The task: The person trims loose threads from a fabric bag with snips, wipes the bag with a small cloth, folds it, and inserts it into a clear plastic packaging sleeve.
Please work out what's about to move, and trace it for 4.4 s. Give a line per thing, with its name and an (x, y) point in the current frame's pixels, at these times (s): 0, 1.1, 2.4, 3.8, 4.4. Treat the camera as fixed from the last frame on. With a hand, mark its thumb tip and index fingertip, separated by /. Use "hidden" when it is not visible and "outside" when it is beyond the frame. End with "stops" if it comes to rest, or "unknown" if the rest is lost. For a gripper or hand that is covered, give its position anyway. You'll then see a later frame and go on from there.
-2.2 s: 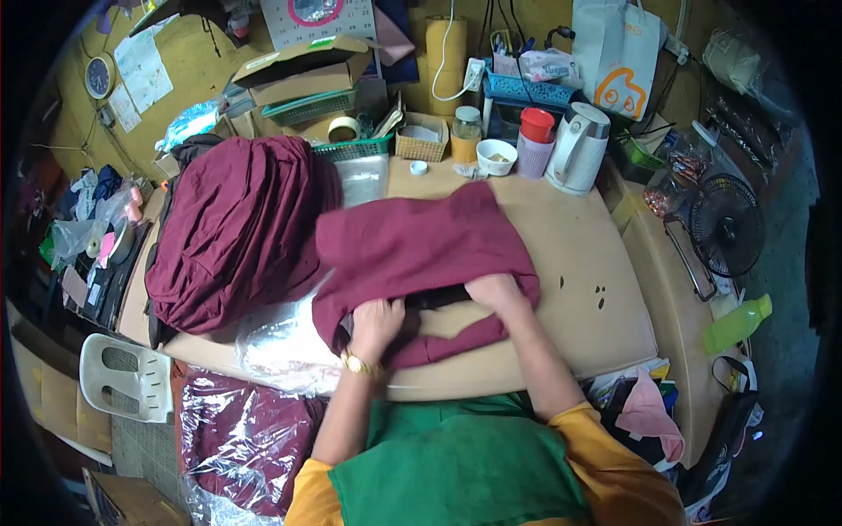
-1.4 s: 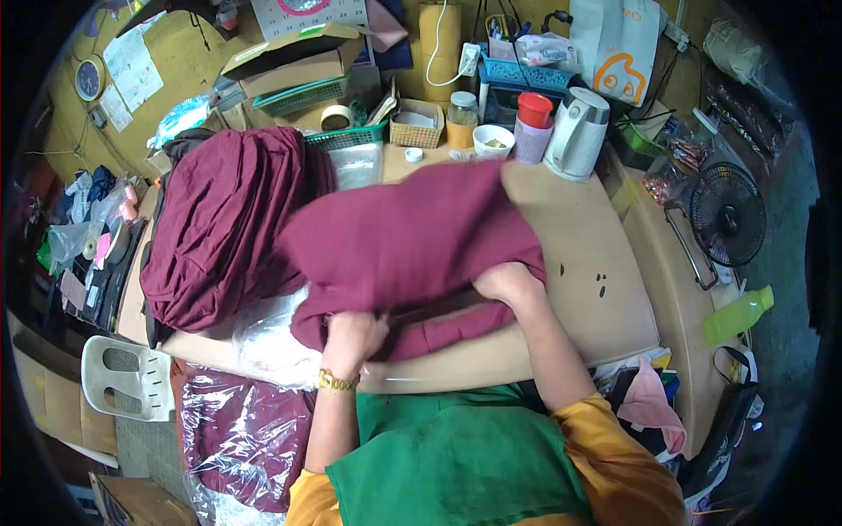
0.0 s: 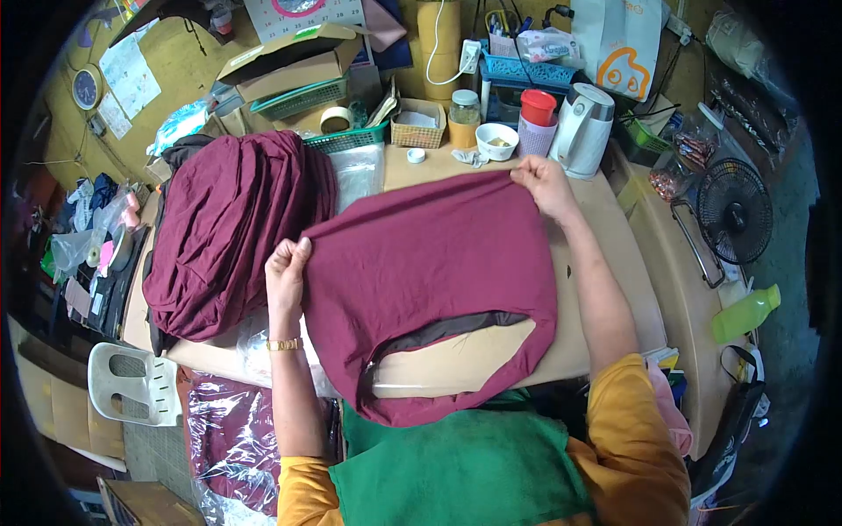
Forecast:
black thread snips: hidden (513, 216) (513, 216) (522, 212) (466, 313)
left hand: (307, 239)/(305, 258) (441, 295)/(438, 296) (455, 309)/(448, 292) (441, 296)/(447, 307) (445, 299)/(449, 308)
right hand: (508, 175)/(509, 177) (489, 296)/(484, 286) (467, 287)/(471, 287) (528, 213)/(529, 210) (470, 319)/(466, 298)

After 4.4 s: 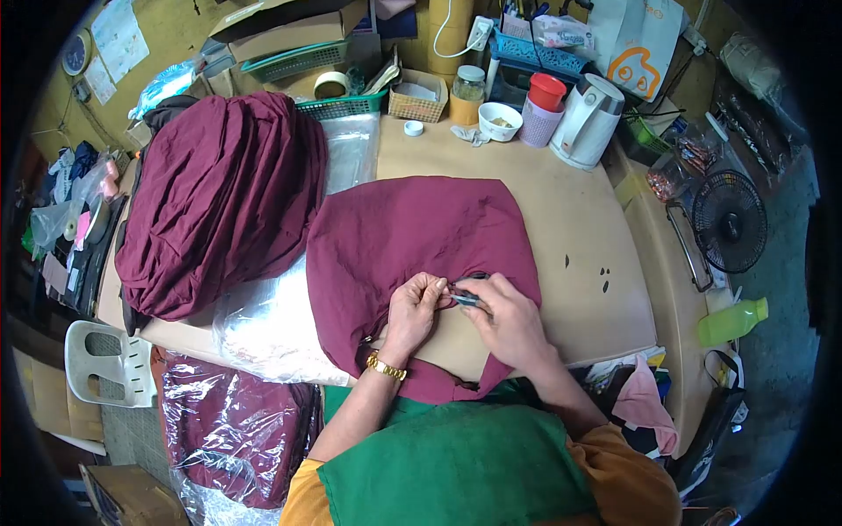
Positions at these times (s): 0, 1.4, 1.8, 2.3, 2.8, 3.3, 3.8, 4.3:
black thread snips: (466, 299) (506, 303) (513, 297) (501, 296) (493, 284) (491, 279) (479, 301) (490, 280)
left hand: (441, 281)/(445, 292) (323, 385)/(326, 345) (447, 309)/(447, 303) (473, 310)/(470, 305) (452, 298)/(447, 293) (448, 293)/(445, 300) (376, 258)/(394, 271) (434, 294)/(444, 291)
right hand: (472, 306)/(468, 282) (497, 309)/(507, 293) (494, 302)/(497, 296) (483, 301)/(489, 300) (479, 291)/(482, 293) (478, 289)/(486, 293) (479, 306)/(473, 293) (465, 297)/(471, 297)

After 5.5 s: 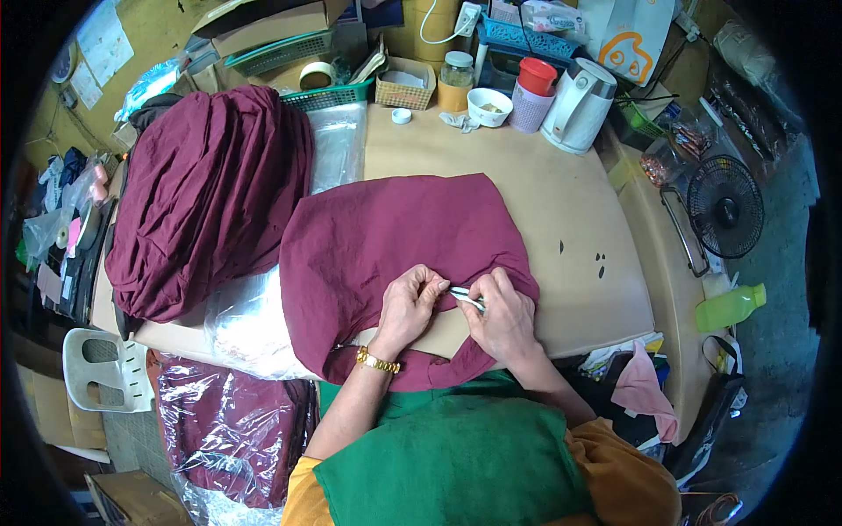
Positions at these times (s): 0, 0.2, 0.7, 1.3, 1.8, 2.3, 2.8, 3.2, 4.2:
maroon fabric shoulder bag: (404, 241) (397, 250) (397, 250) (406, 238) (418, 242) (404, 230) (423, 227) (416, 235) (424, 236)
black thread snips: (466, 297) (476, 289) (520, 192) stops
left hand: (442, 280)/(438, 289) (392, 288)/(392, 306) (295, 325)/(275, 313) (298, 300)/(284, 288) (401, 328)/(371, 289) (414, 295)/(408, 288) (429, 315)/(420, 291) (356, 338)/(332, 326) (366, 354)/(351, 360)
right hand: (464, 304)/(474, 293) (478, 288)/(489, 280) (512, 207)/(526, 204) (520, 219)/(522, 214) (474, 295)/(487, 264) (431, 336)/(425, 302) (466, 292)/(467, 273) (441, 305)/(438, 291) (382, 349)/(381, 343)

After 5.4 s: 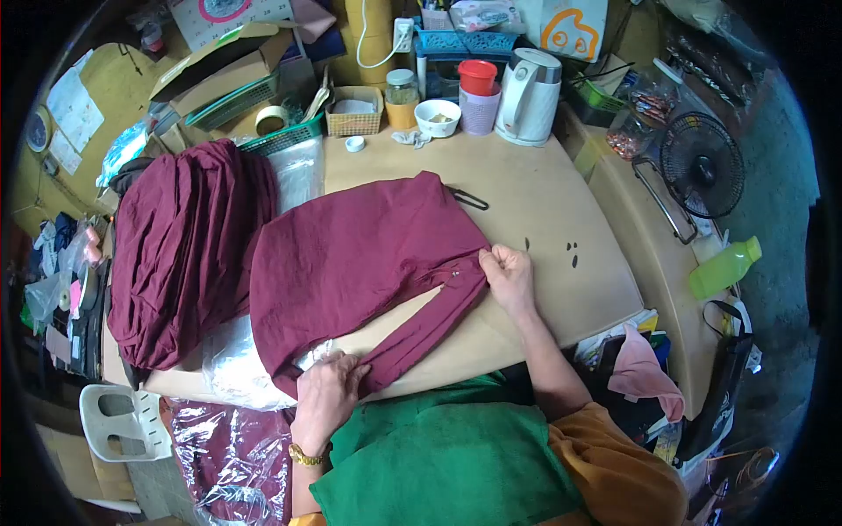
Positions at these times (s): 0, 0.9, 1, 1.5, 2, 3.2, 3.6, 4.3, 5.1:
left hand: (376, 366)/(365, 358) (428, 304)/(404, 324) (431, 306)/(411, 322) (405, 266)/(396, 287) (443, 320)/(393, 295) (408, 321)/(386, 315) (369, 345)/(362, 347) (377, 329)/(371, 335) (369, 322)/(367, 332)
right hand: (480, 251)/(495, 273) (449, 279)/(444, 296) (452, 272)/(447, 290) (448, 285)/(448, 304) (444, 271)/(431, 291) (423, 287)/(421, 266) (424, 278)/(419, 260) (394, 332)/(387, 325) (404, 346)/(392, 344)

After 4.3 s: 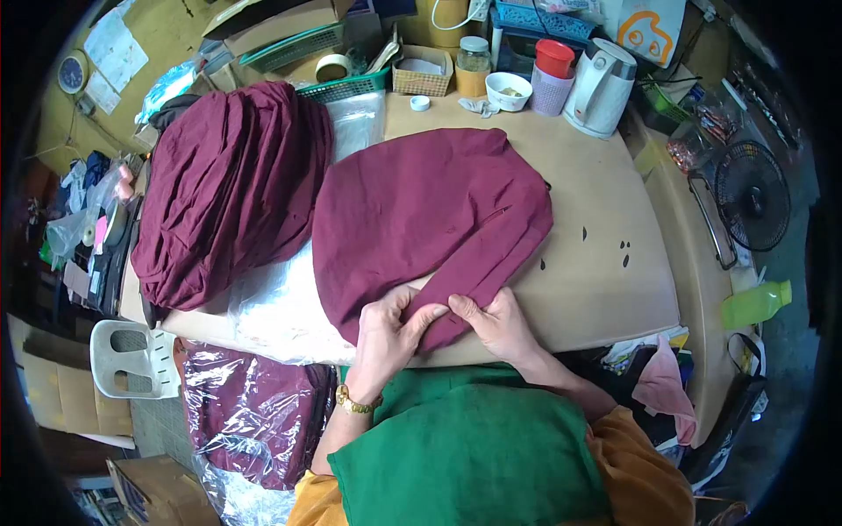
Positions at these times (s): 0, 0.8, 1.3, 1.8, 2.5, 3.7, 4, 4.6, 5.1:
left hand: (434, 294)/(424, 299) (425, 285)/(420, 296) (451, 322)/(429, 298) (440, 324)/(446, 321) (429, 281)/(423, 290) (449, 334)/(434, 324) (421, 345)/(411, 326) (373, 288)/(401, 270) (367, 297)/(391, 289)
right hand: (452, 300)/(442, 292) (462, 317)/(446, 313) (460, 301)/(452, 304) (461, 280)/(451, 288) (467, 313)/(460, 313) (568, 235)/(570, 227) (473, 272)/(503, 273) (431, 287)/(453, 293) (389, 273)/(403, 274)

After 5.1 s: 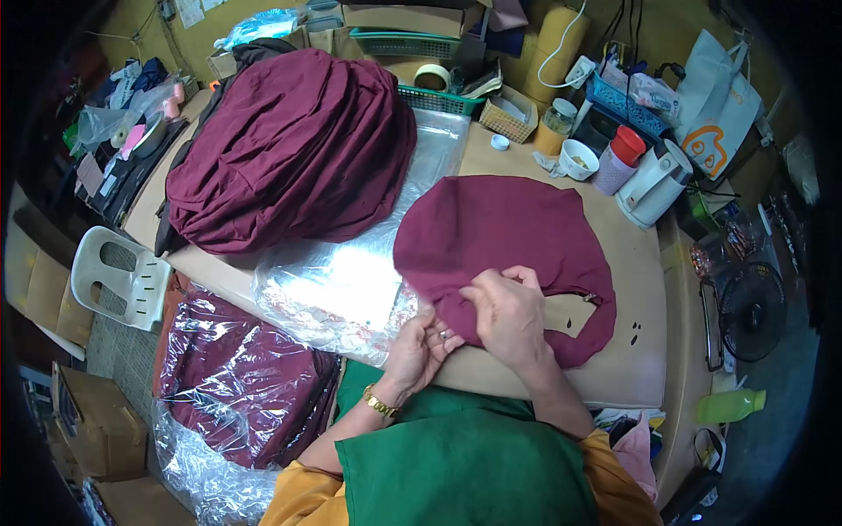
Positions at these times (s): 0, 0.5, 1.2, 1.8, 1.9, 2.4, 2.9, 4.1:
maroon fabric shoulder bag: (505, 246) (499, 249) (508, 249) (480, 270) (481, 282) (482, 283) (487, 266) (499, 280)
left hand: (424, 306)/(448, 305) (425, 305)/(433, 312) (431, 304)/(440, 319) (358, 323)/(373, 333) (338, 313)/(333, 315) (372, 212)/(371, 217) (424, 324)/(411, 264) (380, 323)/(379, 296)
right hand: (466, 291)/(478, 296) (462, 297)/(477, 315) (454, 293)/(467, 303) (552, 364)/(559, 351) (589, 337)/(591, 328) (583, 214)/(577, 215) (540, 354)/(543, 285) (588, 343)/(600, 311)

